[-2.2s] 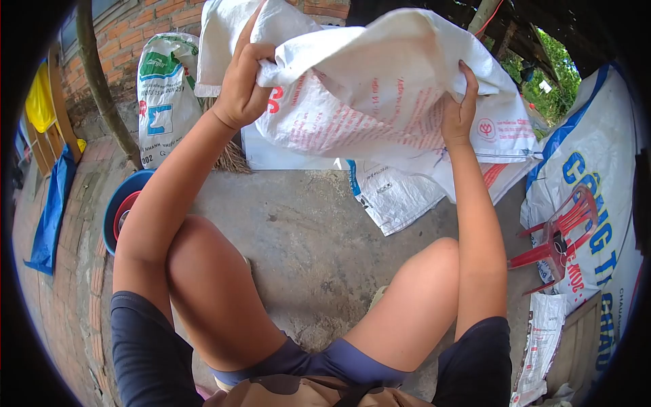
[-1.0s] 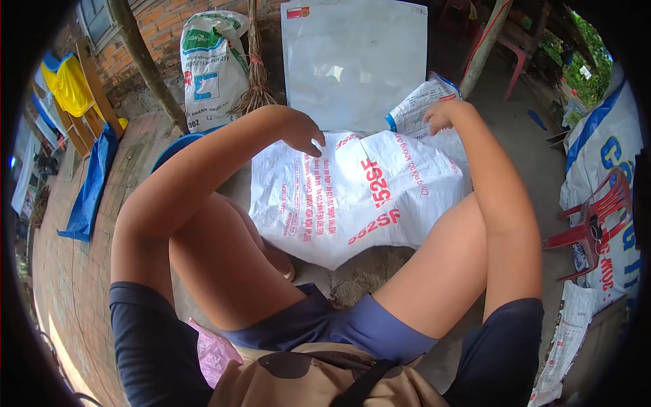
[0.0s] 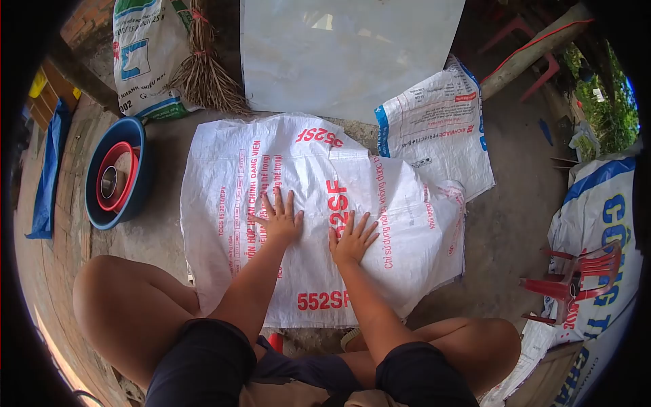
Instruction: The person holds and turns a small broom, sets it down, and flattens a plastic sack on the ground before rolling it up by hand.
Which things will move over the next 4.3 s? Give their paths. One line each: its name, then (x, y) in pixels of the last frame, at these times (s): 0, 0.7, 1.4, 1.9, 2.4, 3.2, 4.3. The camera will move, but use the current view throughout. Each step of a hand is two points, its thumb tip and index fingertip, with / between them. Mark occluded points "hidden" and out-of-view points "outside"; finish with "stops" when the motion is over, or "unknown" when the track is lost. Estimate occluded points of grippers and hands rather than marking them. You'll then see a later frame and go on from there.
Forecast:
white woven plastic sack with red print: (323, 222) (337, 225) (327, 223) (331, 222) (329, 223) (327, 220) (330, 215)

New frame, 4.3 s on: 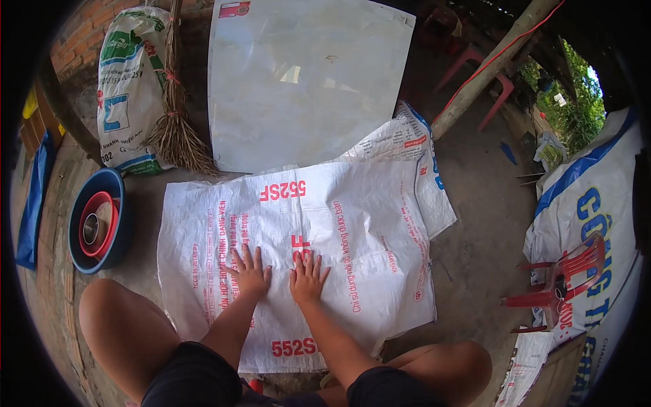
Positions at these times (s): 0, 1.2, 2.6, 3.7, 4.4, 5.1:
white woven plastic sack with red print: (293, 259) (268, 274) (256, 340) (272, 288) (288, 283) (274, 289)
left hand: (269, 268)/(256, 249) (254, 288)/(249, 267) (215, 302)/(197, 265) (200, 282)/(191, 256) (209, 279)/(184, 263) (212, 273)/(198, 247)
right hand: (293, 271)/(300, 254) (269, 304)/(277, 289) (252, 284)/(249, 251) (219, 304)/(224, 296) (230, 301)/(238, 292) (213, 277)/(210, 274)

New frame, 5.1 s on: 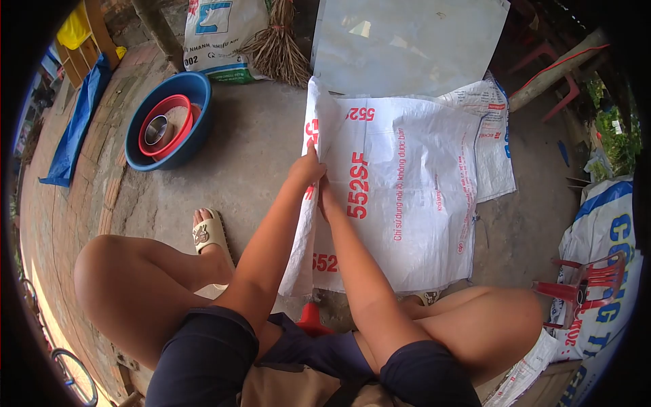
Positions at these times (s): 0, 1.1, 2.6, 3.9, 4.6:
white woven plastic sack with red print: (381, 191) (381, 192) (370, 194) (364, 191) (362, 192)
left hand: (321, 168)/(307, 143) (304, 174)/(296, 176) (334, 166)/(324, 154) (340, 178)/(335, 174) (367, 204)/(365, 180)
right hand: (325, 169)/(312, 173) (310, 190)/(311, 183) (337, 166)/(323, 170) (350, 184)/(358, 177) (382, 176)/(388, 178)

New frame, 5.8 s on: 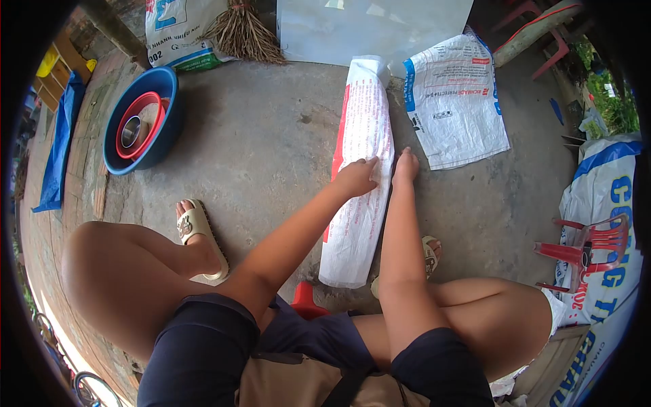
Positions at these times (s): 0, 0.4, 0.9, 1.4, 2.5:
white woven plastic sack with red print: (361, 168) (365, 170) (368, 148) (370, 53) (338, 169)
left hand: (375, 186)/(375, 158) (356, 159)/(345, 148) (357, 121)/(355, 129) (346, 73)/(339, 53) (330, 201)/(314, 206)
right hand: (408, 148)/(401, 151) (392, 163)/(394, 168) (392, 119)/(389, 113) (403, 78)/(414, 50) (351, 199)/(360, 195)

